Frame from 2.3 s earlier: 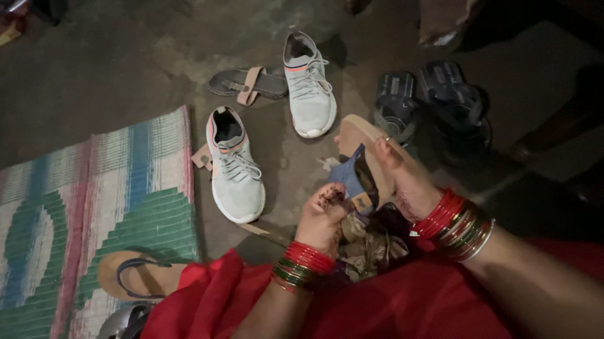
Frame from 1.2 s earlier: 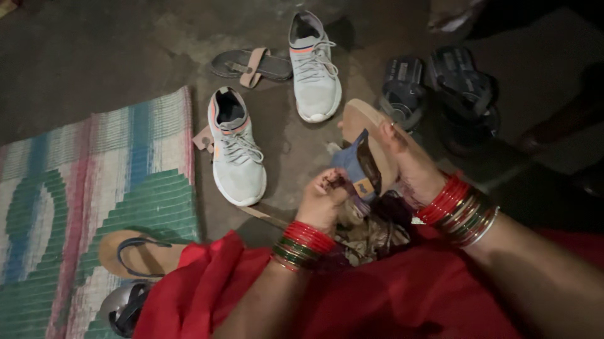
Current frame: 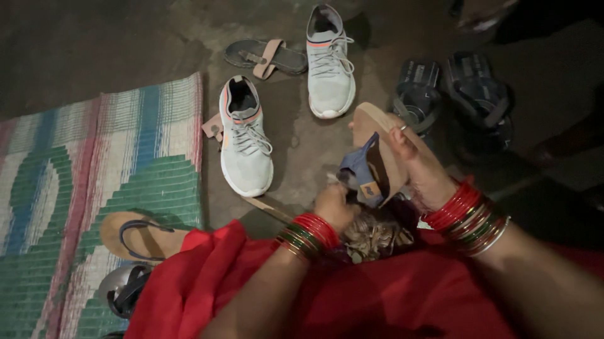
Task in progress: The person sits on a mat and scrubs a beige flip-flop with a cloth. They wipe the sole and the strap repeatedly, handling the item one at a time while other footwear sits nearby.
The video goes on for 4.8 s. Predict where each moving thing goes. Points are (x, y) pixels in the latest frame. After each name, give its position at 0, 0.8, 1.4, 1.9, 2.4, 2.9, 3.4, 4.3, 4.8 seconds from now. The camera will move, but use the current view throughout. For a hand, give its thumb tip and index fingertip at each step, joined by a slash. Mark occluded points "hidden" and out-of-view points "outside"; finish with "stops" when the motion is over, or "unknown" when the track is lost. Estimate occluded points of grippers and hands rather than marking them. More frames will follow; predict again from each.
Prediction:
beige patterned cloth: (368, 226) (365, 220) (373, 223) (375, 220) (373, 216) (365, 221) (369, 225) (370, 227) (359, 150)
left hand: (354, 209)/(354, 194) (350, 184)/(351, 163) (368, 200)/(369, 176) (352, 202)/(362, 180) (361, 204)/(370, 188) (358, 181)/(361, 172) (366, 190)/(371, 184) (351, 219)/(349, 205) (354, 165)/(349, 154)
right hand: (399, 128)/(367, 114) (409, 115)/(370, 114) (417, 111)/(378, 107) (410, 113)/(377, 111) (409, 114)/(371, 114) (410, 113)/(373, 111) (408, 111)/(372, 108) (406, 113)/(371, 113) (402, 116)/(371, 103)

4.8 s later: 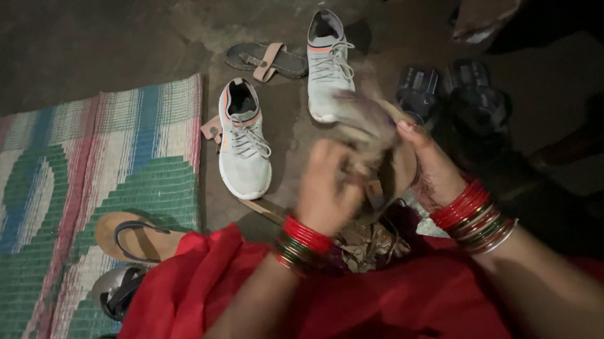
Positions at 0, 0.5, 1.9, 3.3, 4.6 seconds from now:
beige flip-flop with blue strap: (393, 160) (373, 171) (361, 180) (381, 153) (378, 164)
beige patterned cloth: (361, 155) (332, 145) (357, 230) (356, 215) (354, 217)
left hand: (356, 171)/(351, 159) (338, 170)/(332, 165) (327, 188)/(325, 181) (339, 178)/(339, 174) (345, 169)/(338, 161)
right hand: (405, 123)/(374, 109) (372, 153)/(353, 131) (370, 170)/(348, 140) (435, 120)/(405, 118) (366, 187)/(363, 154)

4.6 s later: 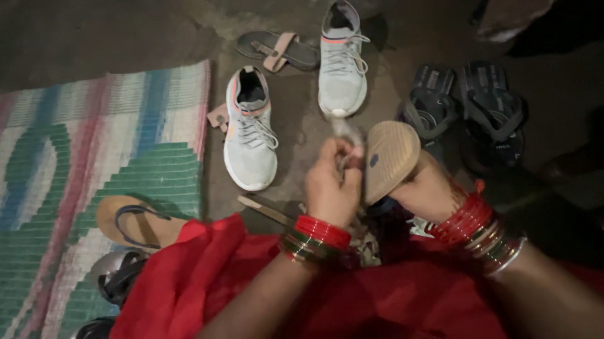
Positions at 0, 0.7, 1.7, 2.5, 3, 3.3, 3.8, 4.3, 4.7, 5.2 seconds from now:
beige flip-flop with blue strap: (389, 162) (399, 160) (397, 168) (415, 176) (408, 176) (395, 177) (396, 183) (393, 189) (386, 191) (383, 185)
beige patterned cloth: (361, 215) (363, 217) (358, 222) (388, 153) (388, 145) (340, 202) (341, 195) (336, 189) (329, 191) (328, 190)
left hand: (355, 165)/(348, 157) (363, 168)/(352, 160) (345, 175)/(340, 161) (382, 171)/(370, 159) (376, 167)/(365, 152) (336, 164)/(332, 158) (337, 153)/(336, 150) (332, 155)/(330, 152) (323, 156)/(324, 157) (317, 159)/(315, 160)
right hand: (375, 185)/(374, 151) (380, 164)/(382, 137) (388, 171)/(380, 149) (391, 191)/(386, 164) (388, 184)/(383, 162) (388, 188)/(385, 161) (385, 194)/(383, 161) (375, 198)/(371, 159) (391, 217)/(381, 172) (422, 237)/(393, 188)

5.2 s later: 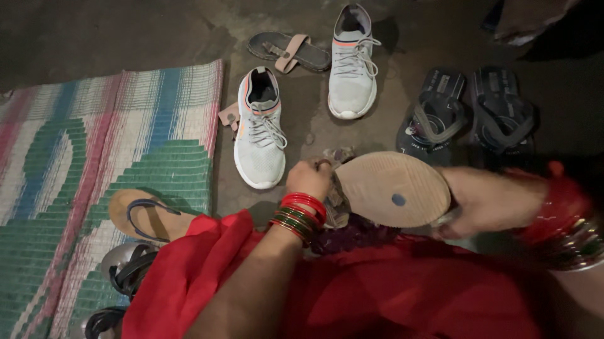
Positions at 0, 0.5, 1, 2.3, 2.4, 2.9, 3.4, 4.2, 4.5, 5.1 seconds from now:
beige flip-flop with blue strap: (391, 189) (401, 171) (402, 181) (387, 169) (391, 172) (388, 168) (384, 172) (382, 175) stops
beige patterned cloth: (335, 193) (335, 179) (360, 156) (363, 162) (347, 176) (348, 170) (375, 157) (335, 170) (364, 158) (352, 162)
left hand: (325, 162)/(323, 163) (323, 152)/(321, 154) (354, 157)/(348, 150) (357, 166)/(361, 151) (332, 161)/(333, 148) (332, 163)/(335, 144) (358, 175)/(366, 154) (323, 164)/(319, 150) (348, 169)/(354, 152) (336, 165)/(341, 149)
right hand: (428, 242)/(400, 192) (416, 199)/(402, 156) (420, 211)/(411, 189) (409, 194)/(415, 179) (409, 195)/(412, 176) (408, 194)/(412, 175) (414, 201)/(423, 184) (413, 203)/(417, 185) (407, 203)/(413, 185) (412, 203)/(417, 186)

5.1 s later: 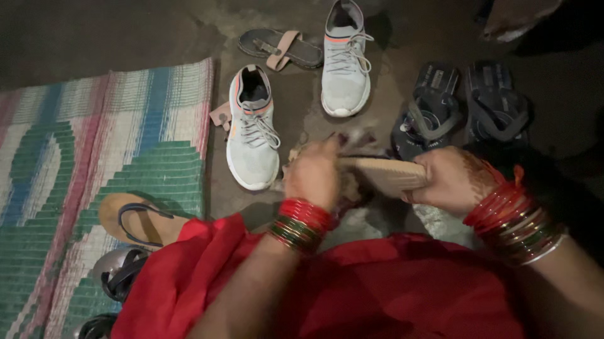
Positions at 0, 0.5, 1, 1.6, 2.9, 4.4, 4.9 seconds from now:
beige flip-flop with blue strap: (375, 173) (372, 170) (371, 173) (369, 177) (406, 142) (436, 131) (427, 147)
beige patterned cloth: (344, 160) (353, 152) (308, 162) (313, 182) (308, 151) (322, 155) (398, 137)
left hand: (329, 164)/(333, 147) (342, 168)/(348, 153) (348, 173)/(354, 155) (281, 165)/(282, 171) (290, 140)/(279, 119) (279, 132)/(294, 102) (373, 161)/(369, 117)
right hand: (406, 200)/(411, 183) (406, 203)/(412, 184) (414, 199)/(418, 184) (425, 198)/(422, 183) (479, 150)/(462, 138) (455, 123)/(448, 69) (455, 129)/(409, 112)

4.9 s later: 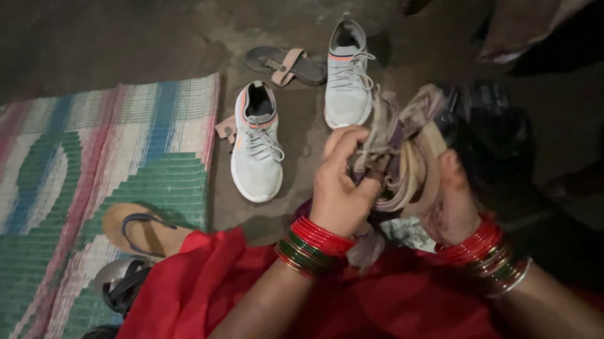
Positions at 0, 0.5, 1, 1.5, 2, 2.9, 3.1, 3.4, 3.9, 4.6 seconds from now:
beige flip-flop with blue strap: (425, 165) (403, 169) (377, 187) (404, 168) (426, 158) (421, 157) (420, 158) (428, 162) (440, 149) (445, 142)
beige patterned cloth: (396, 155) (373, 188) (348, 190) (350, 185) (397, 196) (394, 201) (407, 215) (378, 270) (384, 185) (404, 180)
left hand: (373, 178)/(368, 136) (368, 177)/(357, 150) (346, 167)/(336, 150) (319, 144)/(318, 144) (396, 216)/(393, 173) (390, 193)/(381, 150) (401, 228)/(406, 189) (375, 282)/(381, 258) (392, 216)/(384, 188) (396, 220)/(404, 200)
right hand: (451, 149)/(406, 131) (424, 164)/(390, 136) (385, 209)/(362, 146) (441, 145)/(403, 126) (462, 133)/(415, 119) (450, 126)/(405, 122) (459, 125)/(404, 131) (504, 107)/(431, 116) (503, 102)/(424, 105) (509, 101)/(415, 110)

